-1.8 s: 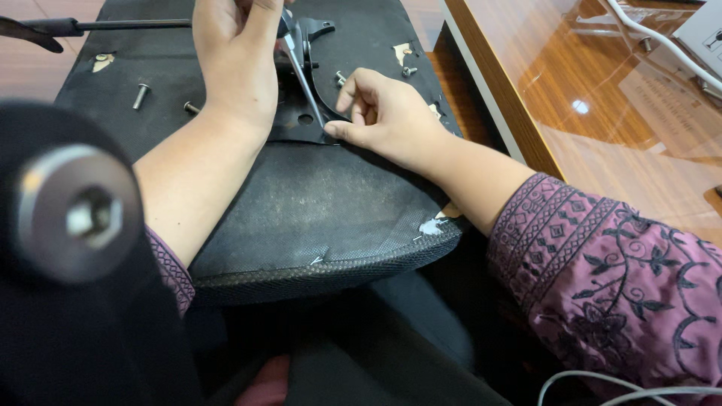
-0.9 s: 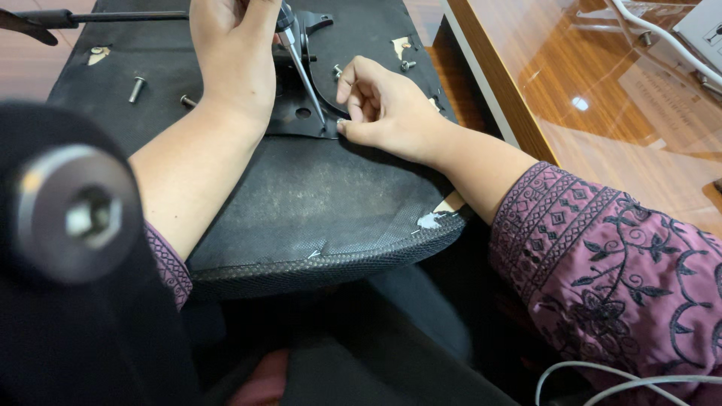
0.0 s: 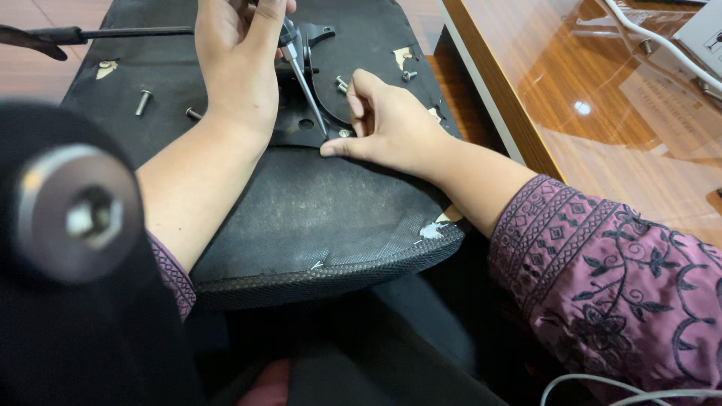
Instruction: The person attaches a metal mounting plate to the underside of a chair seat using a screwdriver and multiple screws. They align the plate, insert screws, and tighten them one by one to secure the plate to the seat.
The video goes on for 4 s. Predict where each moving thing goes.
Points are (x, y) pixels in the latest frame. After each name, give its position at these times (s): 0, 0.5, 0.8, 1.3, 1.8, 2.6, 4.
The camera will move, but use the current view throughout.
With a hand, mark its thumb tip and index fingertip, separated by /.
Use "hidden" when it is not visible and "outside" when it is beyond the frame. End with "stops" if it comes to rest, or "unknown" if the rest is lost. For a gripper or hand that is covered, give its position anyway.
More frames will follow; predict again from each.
left hand: outside/(273, 7) outside/(272, 31) (276, 2)/(276, 31) (276, 4)/(279, 38) (277, 1)/(274, 31) stops
right hand: (333, 147)/(361, 122) (335, 150)/(336, 131) (330, 146)/(353, 109) (335, 142)/(344, 89) (334, 147)/(344, 98) (338, 145)/(347, 102) (345, 139)/(336, 110)

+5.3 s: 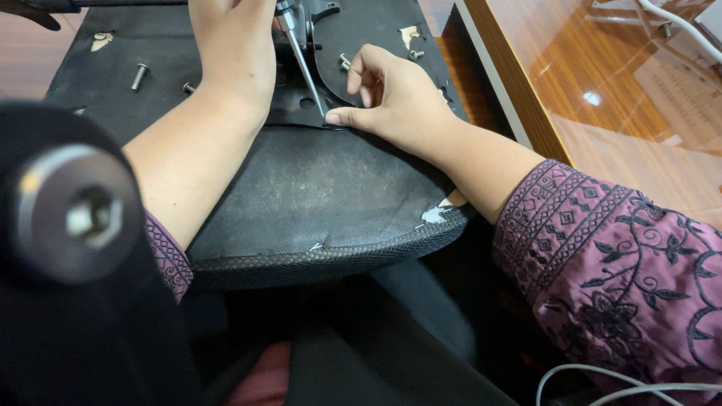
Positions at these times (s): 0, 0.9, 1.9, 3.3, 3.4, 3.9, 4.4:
left hand: outside/(277, 10) outside/(272, 13) outside/(271, 20) outside/(273, 17) outside/(274, 16) outside/(270, 22) outside/(276, 21)
right hand: (330, 125)/(358, 94) (347, 123)/(343, 115) (350, 121)/(348, 114) (344, 124)/(337, 120) (347, 126)/(341, 121) (332, 116)/(345, 108) (337, 120)/(357, 114)

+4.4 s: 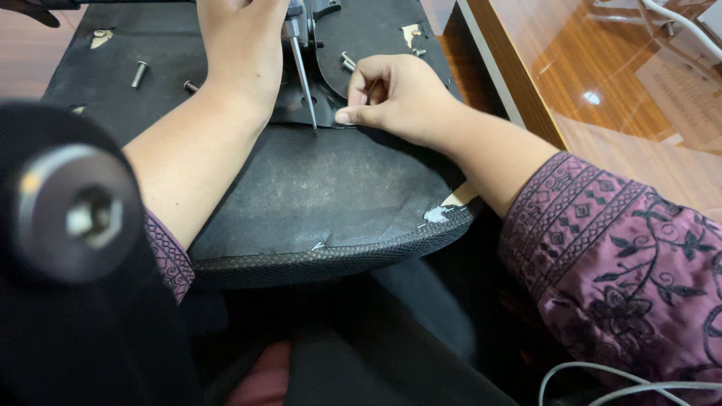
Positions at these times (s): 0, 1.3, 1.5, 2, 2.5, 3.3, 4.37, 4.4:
black-handled screwdriver: (292, 23) (310, 18) (313, 18) (326, 20) (340, 19) (337, 11) (346, 18) (347, 18)
left hand: outside/(278, 18) outside outside/(300, 3) outside/(319, 1) outside outside outside outside
right hand: (339, 118)/(358, 112) (355, 106)/(346, 103) (353, 106)/(345, 104) (342, 103)/(329, 83) (339, 103)/(345, 95) (339, 100)/(340, 96) (336, 105)/(351, 102) (336, 105)/(350, 102)

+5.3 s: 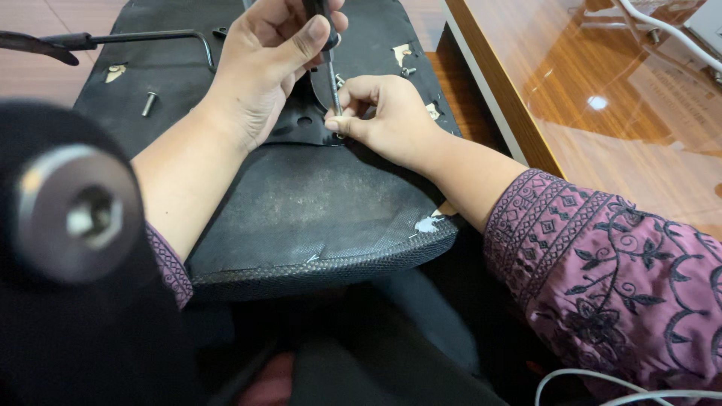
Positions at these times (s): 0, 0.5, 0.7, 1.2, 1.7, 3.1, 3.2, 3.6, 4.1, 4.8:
black-handled screwdriver: (327, 48) (321, 45) (320, 48) (313, 46) (316, 45) (324, 45) (324, 46) (312, 45) (279, 51) (280, 75)
left hand: (320, 28)/(327, 13) (303, 18)/(321, 23) (317, 24)/(313, 33) (309, 27)/(304, 35) (305, 25)/(307, 29) (308, 27)/(317, 31) (306, 24)/(319, 30) (296, 16)/(310, 33) unknown
right hand: (332, 125)/(339, 123) (328, 126)/(341, 124) (330, 126)/(339, 117) (341, 89)/(330, 111) (329, 110)/(325, 108) (331, 121)/(338, 112) (329, 121)/(338, 112) (323, 123)/(335, 114) (326, 114)/(336, 111) (325, 117)/(323, 99)

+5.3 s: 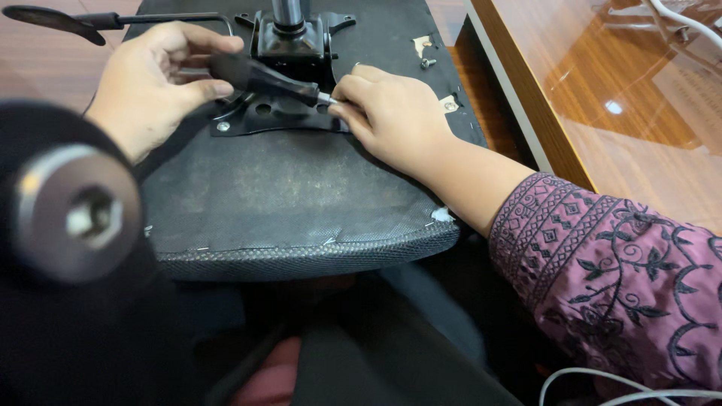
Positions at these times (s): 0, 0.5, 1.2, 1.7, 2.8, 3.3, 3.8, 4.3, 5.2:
black-handled screwdriver: (307, 94) (325, 59) (318, 65) (319, 66) (317, 70) (316, 71) (317, 67) stops
silver screw: (218, 97) (219, 95) (221, 104) (218, 104) (223, 95) (233, 91) (233, 90) (232, 89) hidden
left hand: (229, 86)/(233, 42) (237, 107)/(235, 81) (213, 95)/(217, 70) (204, 101)/(218, 85) (213, 92)/(212, 78) (223, 100)/(226, 78) (225, 101)/(228, 81) (226, 91)/(226, 77) (226, 98)/(225, 87)
right hand: (332, 109)/(342, 99) (360, 81)/(362, 69) (345, 86)/(366, 80) (345, 86)/(366, 83) (343, 87)/(363, 82) (342, 85)/(363, 80) (344, 86)/(363, 81) (342, 85)/(362, 79) (344, 83)/(363, 75)

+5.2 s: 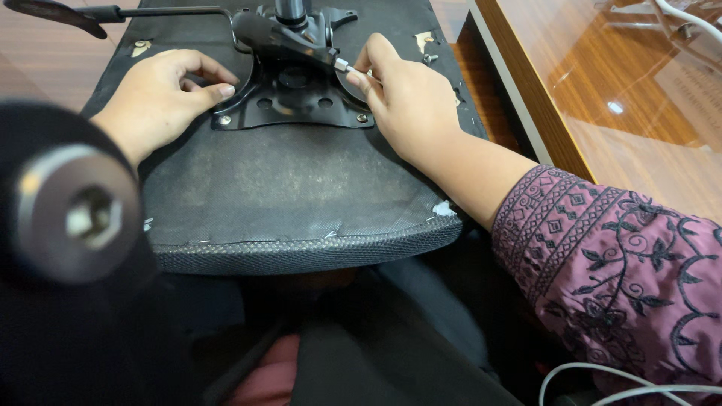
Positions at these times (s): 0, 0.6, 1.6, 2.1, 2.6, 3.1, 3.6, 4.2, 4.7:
black-handled screwdriver: (324, 58) (326, 57) (320, 83) (315, 67) (328, 79) (315, 42) (242, 22) (238, 15) (251, 23)
silver screw: hidden hidden hidden (176, 78) (176, 78) (176, 78) (169, 95) (160, 117) (133, 121)
left hand: (231, 93)/(229, 82) (221, 89)/(231, 82) (215, 87)/(228, 71) (136, 62)/(139, 30) (136, 81)/(139, 41) (192, 91)/(187, 62) (183, 93)/(177, 81) (181, 123)/(182, 111) (152, 137)/(152, 129)
right hand: (349, 78)/(369, 70) (351, 74)/(369, 65) (351, 88)/(361, 80) (352, 80)/(354, 72) (373, 84)/(354, 60) (285, 64)/(294, 27) (211, 51)/(229, 30) (210, 38)/(226, 14) (220, 36)/(234, 13)

